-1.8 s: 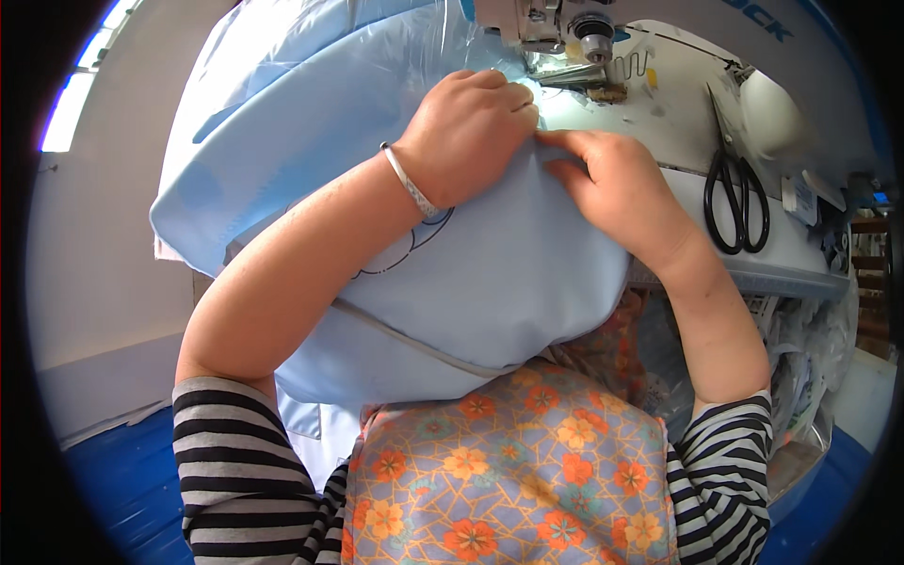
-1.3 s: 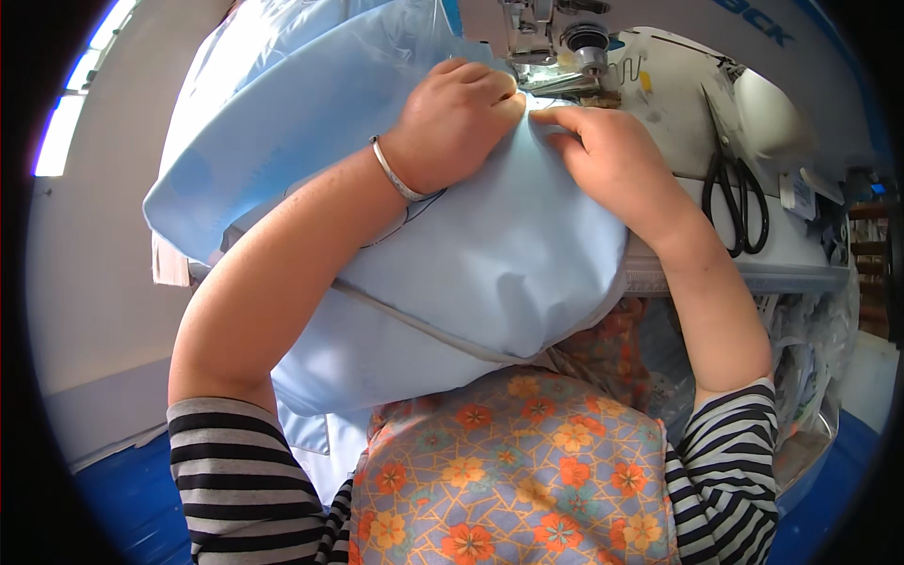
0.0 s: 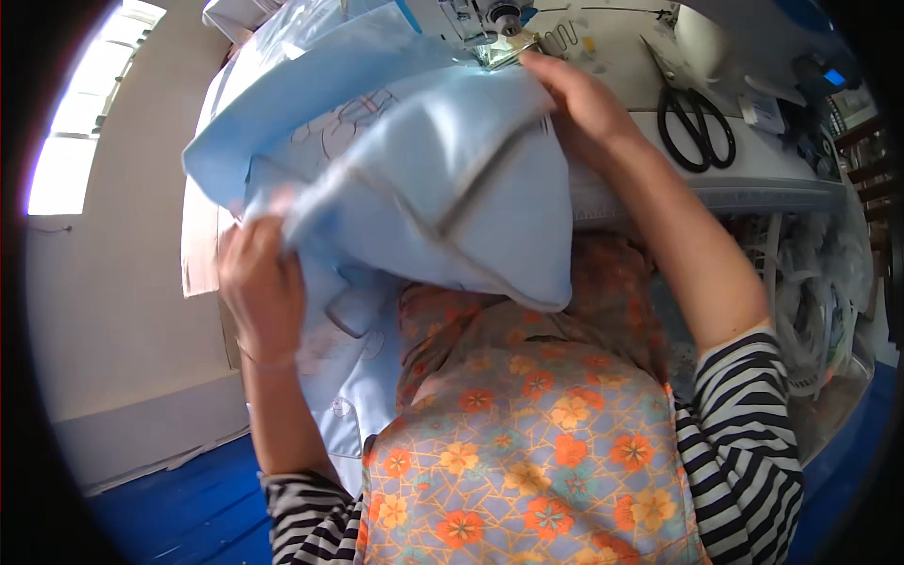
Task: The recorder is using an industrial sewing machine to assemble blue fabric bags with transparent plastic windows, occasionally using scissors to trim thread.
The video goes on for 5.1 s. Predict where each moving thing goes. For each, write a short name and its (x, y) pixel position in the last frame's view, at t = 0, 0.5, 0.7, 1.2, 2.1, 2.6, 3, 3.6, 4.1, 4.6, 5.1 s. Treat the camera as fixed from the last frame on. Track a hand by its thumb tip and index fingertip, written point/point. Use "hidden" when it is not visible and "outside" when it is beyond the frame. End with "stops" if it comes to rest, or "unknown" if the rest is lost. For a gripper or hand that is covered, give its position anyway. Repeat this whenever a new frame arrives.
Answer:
light blue fabric bag with clear plastic window: (388, 177) (352, 209) (382, 222) (397, 205) (407, 208) (407, 205) (413, 200) (413, 192) (413, 189) (407, 194) (380, 154)
left hand: (275, 254)/(281, 220) (226, 127)/(226, 120) (271, 227)/(278, 221) (387, 44)/(400, 21) (446, 97)/(453, 82) (451, 89)/(464, 77) (464, 102)/(460, 96) (446, 94)/(451, 79) (446, 90)/(455, 73) (453, 103)/(453, 100) (477, 111)/(474, 107)
right hand: (520, 72)/(502, 73) (560, 139)/(531, 135) (631, 207)/(602, 182) (530, 112)/(514, 76) (510, 171)/(481, 130) (512, 171)/(481, 129) (518, 170)/(489, 125) (520, 151)/(491, 114) unknown

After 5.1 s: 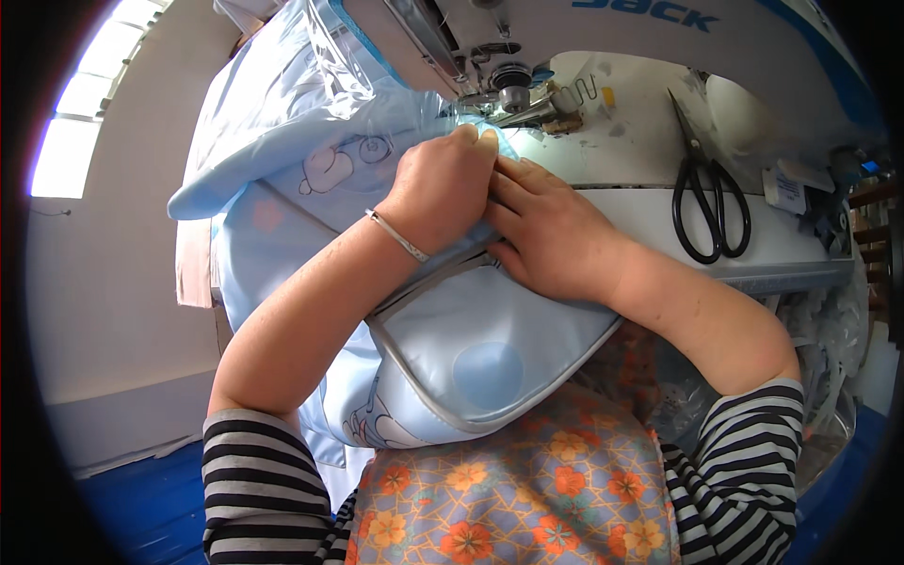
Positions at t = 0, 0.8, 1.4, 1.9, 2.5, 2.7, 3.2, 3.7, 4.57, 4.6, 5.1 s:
light blue fabric bag with clear plastic window: (374, 205) (371, 183) (328, 245) (359, 130) (303, 190) (313, 197) (302, 317) (321, 317) (319, 273) (308, 270) (273, 321)
left hand: (481, 162)/(479, 155) (476, 163)/(476, 159) (352, 123)/(370, 89) (309, 91)/(308, 69) (177, 358)/(192, 349) (447, 449)/(452, 460) (471, 478)/(459, 462) (323, 258)/(273, 204) (398, 319)/(409, 301) (383, 311)/(393, 293) (376, 367)/(381, 336)
right hand: (500, 244)/(478, 195) (508, 241)/(480, 204) (487, 213)/(464, 179) (448, 222)/(428, 175) (420, 207)/(411, 170) (426, 208)/(425, 193) (573, 275)/(507, 277) (549, 328)/(559, 330) (481, 345)/(470, 326) (470, 345)/(460, 326) (505, 353)/(513, 349)

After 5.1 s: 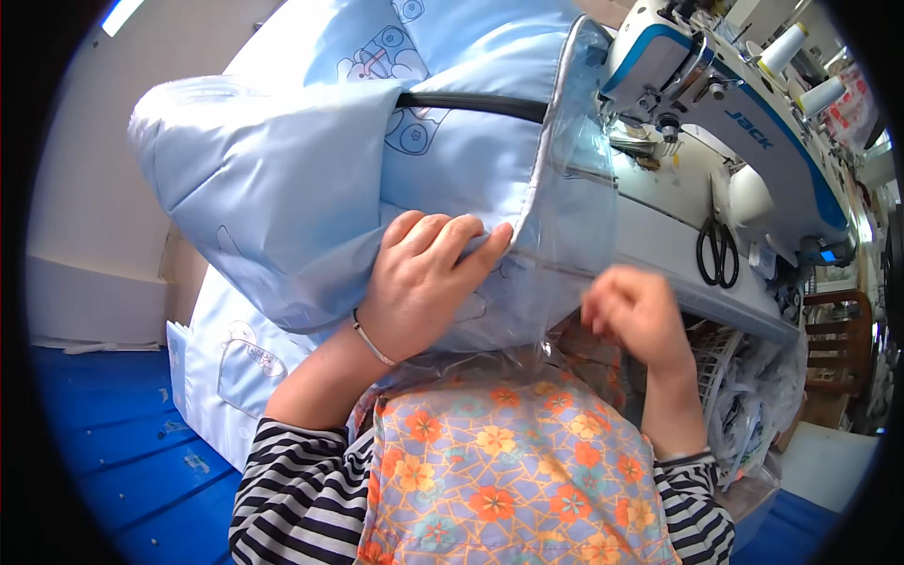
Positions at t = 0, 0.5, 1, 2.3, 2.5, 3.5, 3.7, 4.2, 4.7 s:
left hand: (471, 266)/(507, 232) (486, 272)/(508, 240) (492, 274)/(508, 242) (486, 271)/(506, 240) (479, 274)/(507, 241) (524, 119)/(526, 103) (528, 115)/(527, 109) (518, 108)/(517, 100) (525, 119)/(520, 113)
right hand: (586, 289)/(581, 294) (565, 126)/(555, 122) (557, 135)/(550, 132) (542, 130)/(538, 134) stops

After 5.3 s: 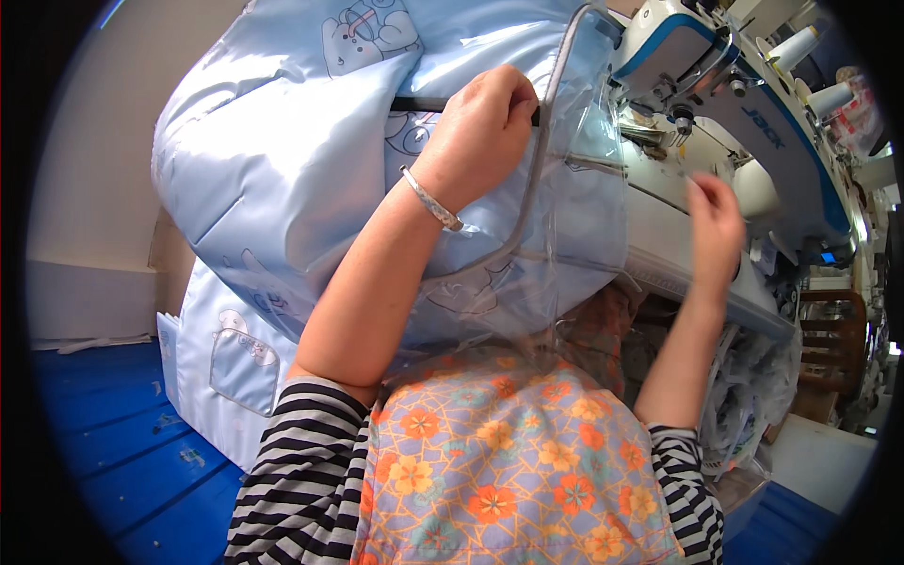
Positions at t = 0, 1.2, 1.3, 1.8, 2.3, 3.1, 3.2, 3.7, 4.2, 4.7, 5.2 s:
light blue fabric bag with clear plastic window: (374, 169) (383, 177) (382, 179) (367, 183) (381, 178) (385, 179) (387, 179) (383, 180) (383, 176) (389, 159) (402, 162)
black-handled scissors: hidden (582, 209) (579, 210) (728, 247) (719, 248) stops
left hand: (530, 103)/(525, 100) (541, 100)/(535, 94) (539, 100)/(535, 98) (550, 317)/(578, 285) (533, 291)/(553, 253) (537, 298)/(550, 257) (535, 296)/(551, 257) (531, 303)/(550, 260) (531, 301)/(549, 261) (528, 309)/(546, 269) (535, 311)/(554, 269)
right hand: (696, 189)/(698, 183) (587, 209)/(557, 194) (579, 212)/(556, 196) (720, 259)/(736, 239) (574, 103)/(569, 110) (575, 106)/(568, 110) (575, 103)/(569, 110) (551, 120)/(555, 126) (570, 217)/(569, 219) (622, 268)/(620, 268) (623, 291)/(621, 291)

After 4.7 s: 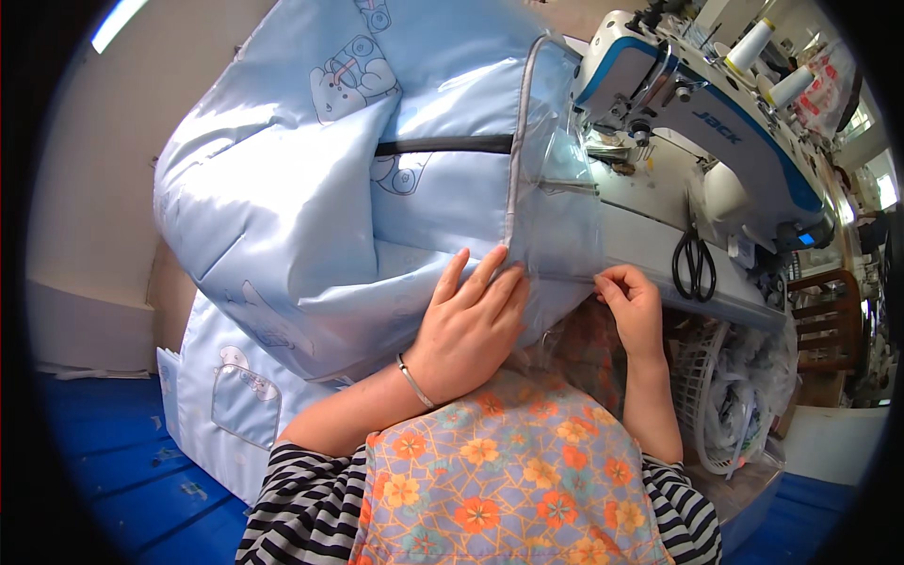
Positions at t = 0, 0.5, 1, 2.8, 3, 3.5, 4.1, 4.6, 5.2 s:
light blue fabric bag with clear plastic window: (374, 198) (384, 200) (424, 198) (447, 186) (434, 188) (429, 189) (418, 174) (404, 137) (434, 196)
left hand: (510, 325)/(522, 286) (518, 326)/(530, 285) (546, 327)/(561, 279) (570, 229)/(545, 211) (559, 208)/(554, 206) (575, 216)/(569, 211) (460, 254)/(448, 203) (417, 129)/(433, 105) (376, 159)/(388, 121)
right hand: (598, 279)/(597, 280) (602, 302)/(601, 302) (607, 294)/(606, 290) (568, 310)/(573, 309) (584, 299)/(580, 269) (557, 270)/(551, 255) (532, 266)/(509, 239) (455, 209)/(465, 171) (730, 354)/(730, 352)

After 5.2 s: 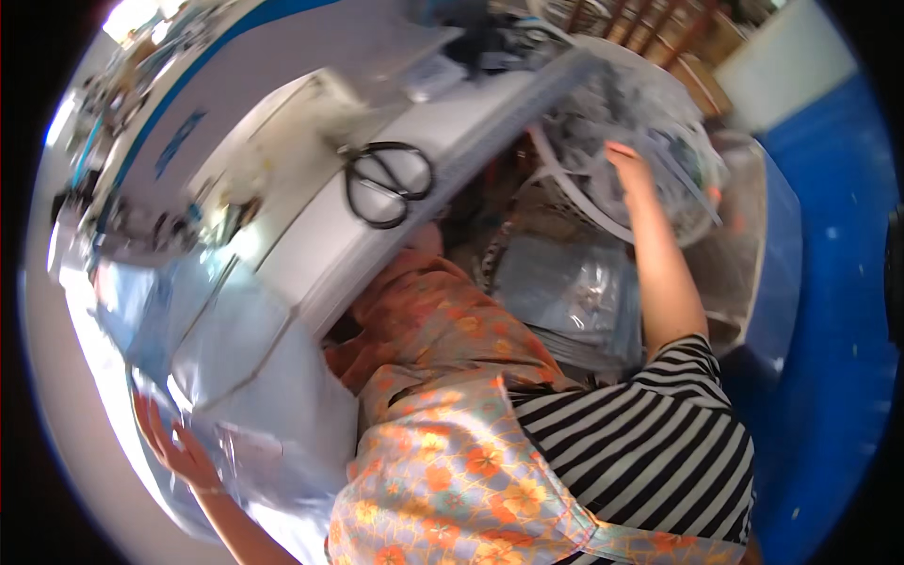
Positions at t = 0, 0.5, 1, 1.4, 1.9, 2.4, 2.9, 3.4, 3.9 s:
light blue fabric bag with clear plastic window: (219, 381) (221, 433) (221, 433) (221, 433) (221, 433) (221, 433) (221, 433) (226, 424) (217, 382)
pale lavender fabric ribbon: hidden hidden (313, 410) (203, 361) (204, 336) (196, 325) (195, 427) (377, 504) hidden
left hand: (171, 421)/(152, 399) (378, 404)/(347, 337) (287, 395)/(308, 382) (173, 377)/(204, 364) (163, 367)/(193, 349) (183, 351)/(210, 311) (193, 448)/(187, 432) (349, 501)/(348, 487) (206, 327)/(202, 323)
right hand: (601, 151)/(601, 146) (456, 339)/(412, 342) (274, 398)/(310, 380) (177, 321)/(211, 310) (193, 218)/(249, 201) (175, 327)/(205, 334) (236, 324)/(217, 321) (234, 386)/(219, 398) (308, 359)/(282, 340)

